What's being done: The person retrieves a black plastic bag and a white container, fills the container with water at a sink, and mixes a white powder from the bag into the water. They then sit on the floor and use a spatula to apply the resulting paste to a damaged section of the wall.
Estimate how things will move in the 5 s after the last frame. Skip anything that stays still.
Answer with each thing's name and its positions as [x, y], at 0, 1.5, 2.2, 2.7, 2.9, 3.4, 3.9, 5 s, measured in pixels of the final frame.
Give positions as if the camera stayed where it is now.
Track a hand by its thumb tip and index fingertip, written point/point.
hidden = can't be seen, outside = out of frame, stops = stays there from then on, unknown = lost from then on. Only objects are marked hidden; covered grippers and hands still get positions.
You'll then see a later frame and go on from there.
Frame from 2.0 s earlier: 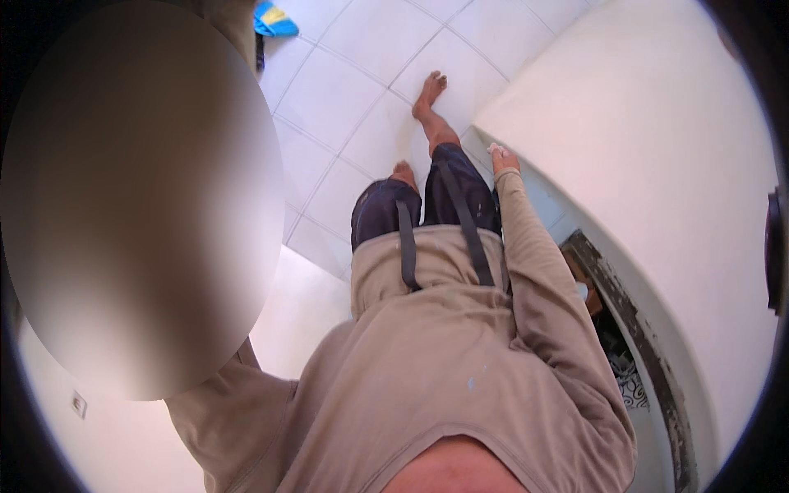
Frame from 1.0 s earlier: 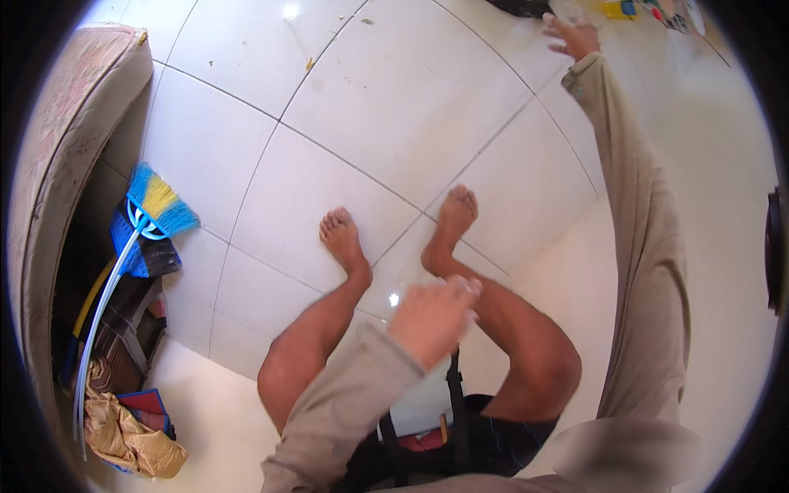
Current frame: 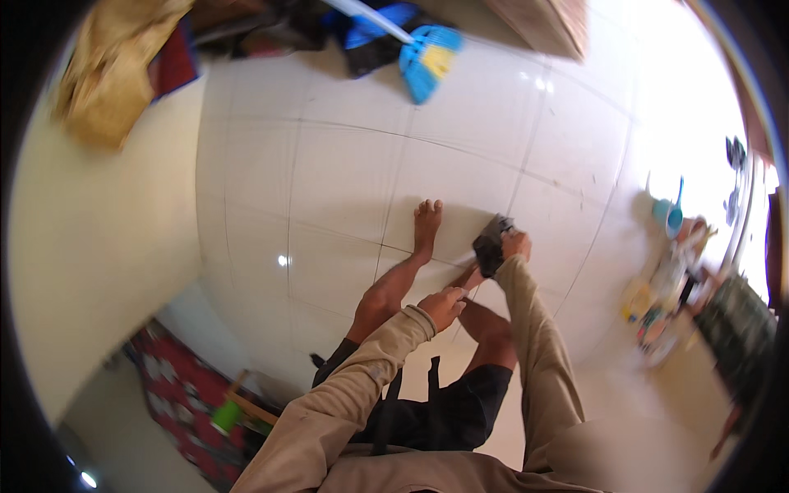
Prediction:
black plastic bag: [492, 244] [126, 413] [131, 424] [129, 421] [128, 414] [113, 386] [99, 364] [72, 310]
left hand: [462, 301]/[465, 292] [181, 353]/[198, 350] [144, 420]/[145, 418] [144, 416]/[144, 414] [142, 411]/[142, 410] [130, 383]/[131, 383] [112, 357]/[112, 357] [81, 303]/[81, 302]
right hand: [506, 234]/[508, 238] [149, 365]/[152, 366] [139, 369]/[132, 359] [152, 380]/[156, 371] [145, 375]/[147, 372] [114, 363]/[111, 359] [103, 341]/[102, 339] [79, 295]/[79, 292]

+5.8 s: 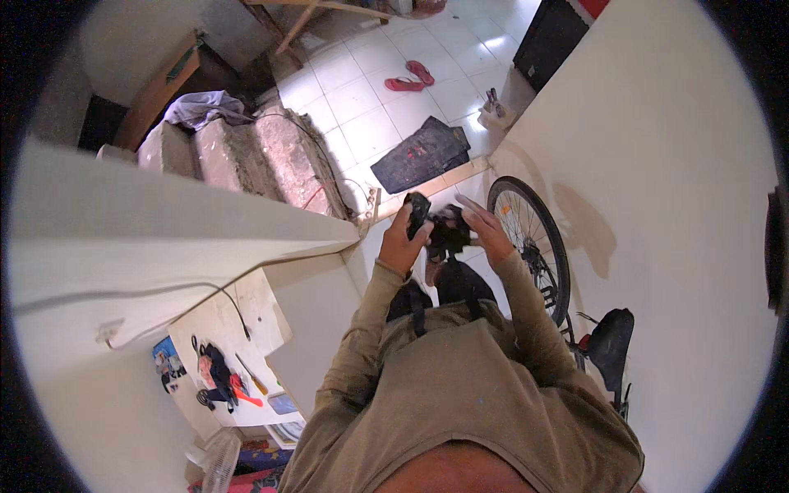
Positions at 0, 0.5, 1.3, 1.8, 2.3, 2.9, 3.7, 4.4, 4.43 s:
black plastic bag: [439, 224] [432, 84] [447, 56] [457, 61] [458, 62] [463, 59] [455, 41] hidden hidden
white plastic container: [496, 116] [496, 116] [496, 116] [496, 116] [496, 116] [498, 123] [489, 33] outside outside
spatula and small scraper tools: [493, 102] [493, 102] [493, 102] [490, 102] [496, 85] [498, 56] hidden hidden hidden
left hand: [426, 227]/[417, 207] [443, 92]/[429, 82] [450, 63]/[444, 62] [457, 68]/[454, 69] [457, 72]/[457, 64] [464, 67]/[462, 64] [447, 46]/[443, 49] outside outside
right hand: [468, 211]/[459, 198] [451, 67]/[448, 72] [500, 91]/[491, 103] [498, 105]/[488, 104] [504, 101]/[499, 106] [491, 131]/[488, 137] [494, 48]/[496, 53] outside outside

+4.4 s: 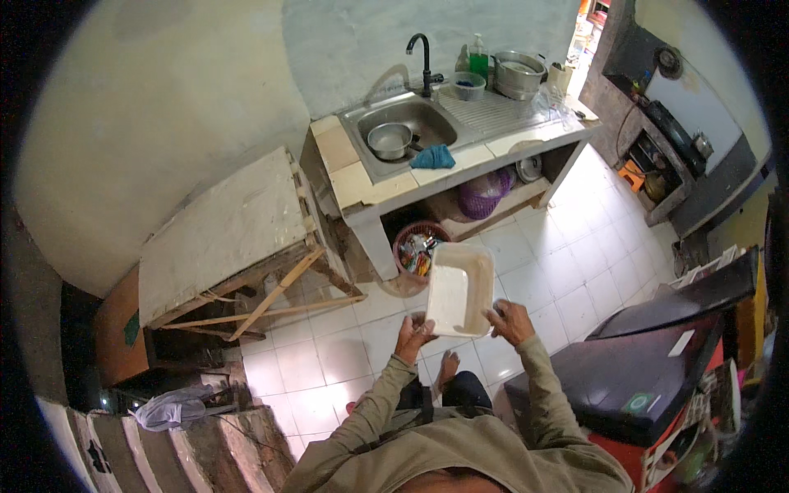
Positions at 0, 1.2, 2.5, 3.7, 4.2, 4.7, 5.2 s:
white plastic container: [460, 290] [416, 94] [410, 89] [409, 93] [407, 95] [408, 98] [404, 102]
left hand: [428, 322]/[426, 315] [398, 100]/[398, 111] [396, 95]/[397, 104] [395, 99]/[396, 108] [395, 101]/[396, 111] stops
right hand: [488, 310]/[496, 319] [445, 91]/[438, 81] [442, 90]/[435, 81] [439, 85]/[434, 79] [441, 90]/[435, 81] stops

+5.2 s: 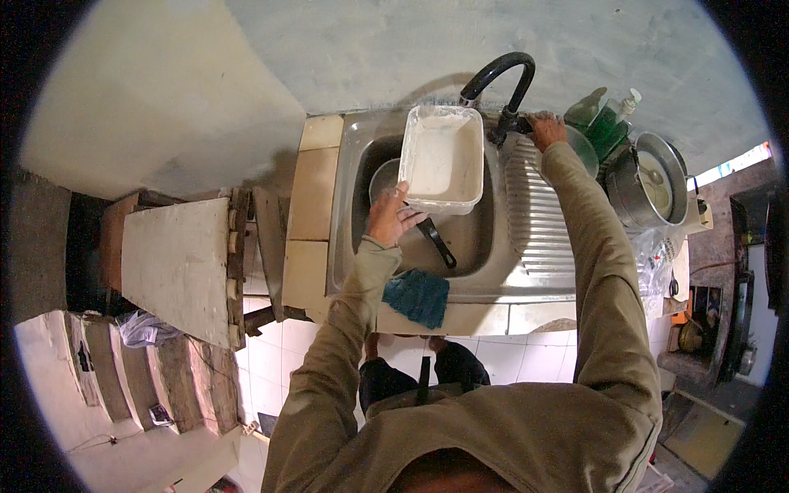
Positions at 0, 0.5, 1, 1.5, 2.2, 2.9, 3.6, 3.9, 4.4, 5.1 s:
white plastic container: [441, 159] [430, 186] [438, 191] [441, 190] [444, 188] [449, 204] [354, 411] [364, 472] outside [374, 485]
left hand: [402, 186]/[408, 187] [388, 198]/[382, 199] [415, 201]/[385, 198] [427, 202]/[383, 188] [433, 204]/[383, 182] [398, 219]/[399, 219] [372, 309]/[385, 295] [368, 361]/[382, 350] [383, 415]/[395, 404] [372, 431]/[380, 426]
right hand: [533, 139]/[530, 116] [533, 134]/[529, 115] [534, 134]/[531, 116] [535, 129]/[533, 120] [532, 123]/[533, 121] [549, 138]/[554, 120] [448, 420]/[454, 410] [369, 439]/[371, 435] [325, 440]/[326, 436] [310, 440]/[315, 438]

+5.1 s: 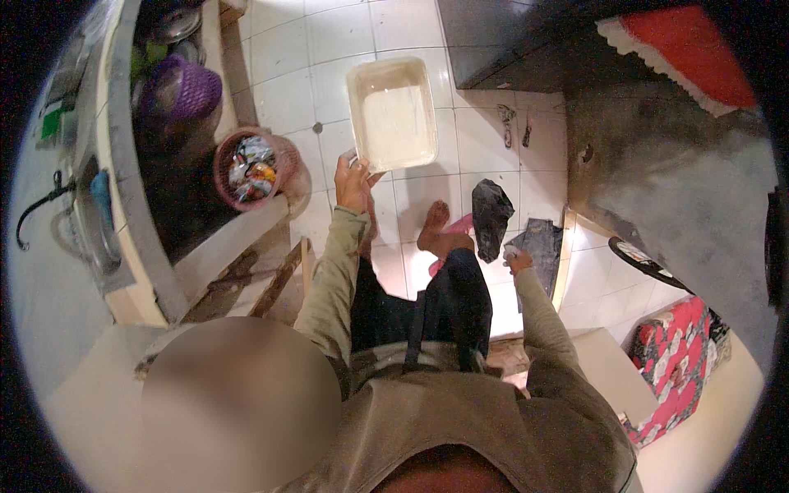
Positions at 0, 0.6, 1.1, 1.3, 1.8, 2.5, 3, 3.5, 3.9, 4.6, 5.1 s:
black plastic bag: [491, 217] [486, 201] [473, 193] [469, 186] [472, 185] [492, 169] [458, 142] [452, 132] [449, 122] [442, 120] [435, 134]
white plastic container: [392, 115] [430, 137] [430, 160] stops
left hand: [362, 161]/[362, 152] [409, 149]/[406, 144] [407, 143]/[401, 139] [437, 167]/[433, 154] [463, 185]/[466, 182] [489, 164]/[494, 158] [418, 126]/[422, 110] [416, 136]/[420, 122] [421, 137]/[421, 127] [408, 126]/[410, 123] [433, 116]/[432, 108]
right hand: [508, 253]/[507, 246] [509, 205]/[515, 201] [510, 184]/[511, 178] [498, 170]/[498, 165] [486, 175]/[488, 169] [487, 178]/[479, 170] [491, 159]/[497, 150] [473, 128]/[483, 118] [463, 110]/[475, 97] [444, 112]/[446, 97] [442, 118]/[449, 95]

